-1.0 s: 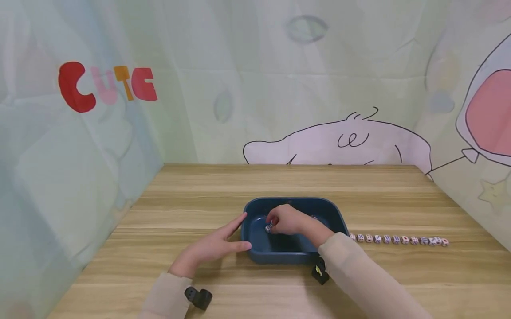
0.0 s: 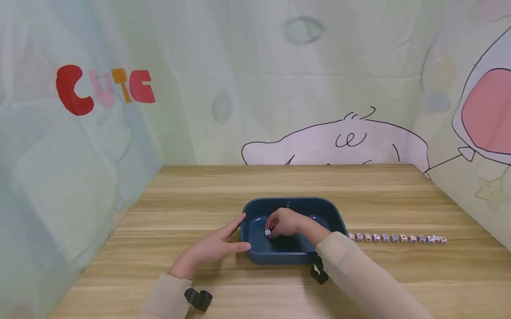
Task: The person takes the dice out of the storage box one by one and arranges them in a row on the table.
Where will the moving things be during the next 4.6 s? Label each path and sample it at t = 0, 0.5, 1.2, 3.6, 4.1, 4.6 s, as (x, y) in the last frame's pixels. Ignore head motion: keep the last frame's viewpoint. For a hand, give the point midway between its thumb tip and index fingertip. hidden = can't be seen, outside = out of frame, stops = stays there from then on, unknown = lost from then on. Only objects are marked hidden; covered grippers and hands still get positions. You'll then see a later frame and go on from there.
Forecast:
small white die: (267, 232) (271, 221) (315, 214) hidden hidden (454, 238)
right hand: (258, 232) (261, 222) (304, 215) unknown

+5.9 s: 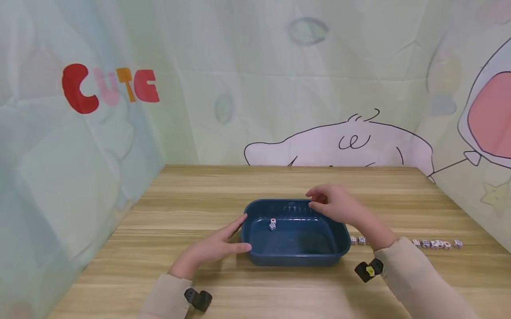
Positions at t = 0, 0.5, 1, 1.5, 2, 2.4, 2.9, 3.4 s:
right hand: (298, 201) (276, 207) (264, 217) (264, 221) (263, 223) (263, 225) (263, 229) (268, 220)

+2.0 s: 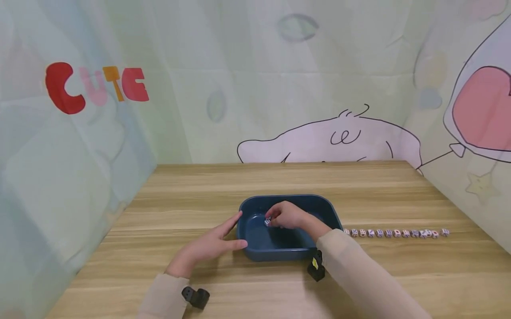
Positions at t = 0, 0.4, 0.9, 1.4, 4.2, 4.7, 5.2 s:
small white die: (267, 222) (267, 222) (268, 225) (274, 218) hidden hidden (457, 233)

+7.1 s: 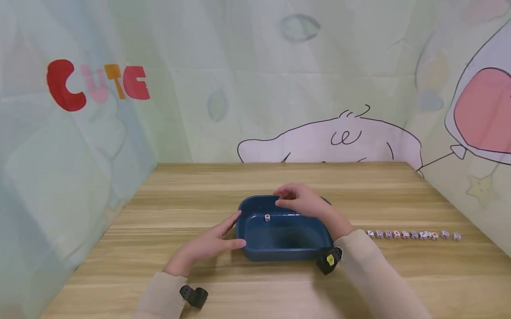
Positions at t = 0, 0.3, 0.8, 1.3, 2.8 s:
right hand: (266, 199) (260, 205) (255, 212) (256, 213) unknown

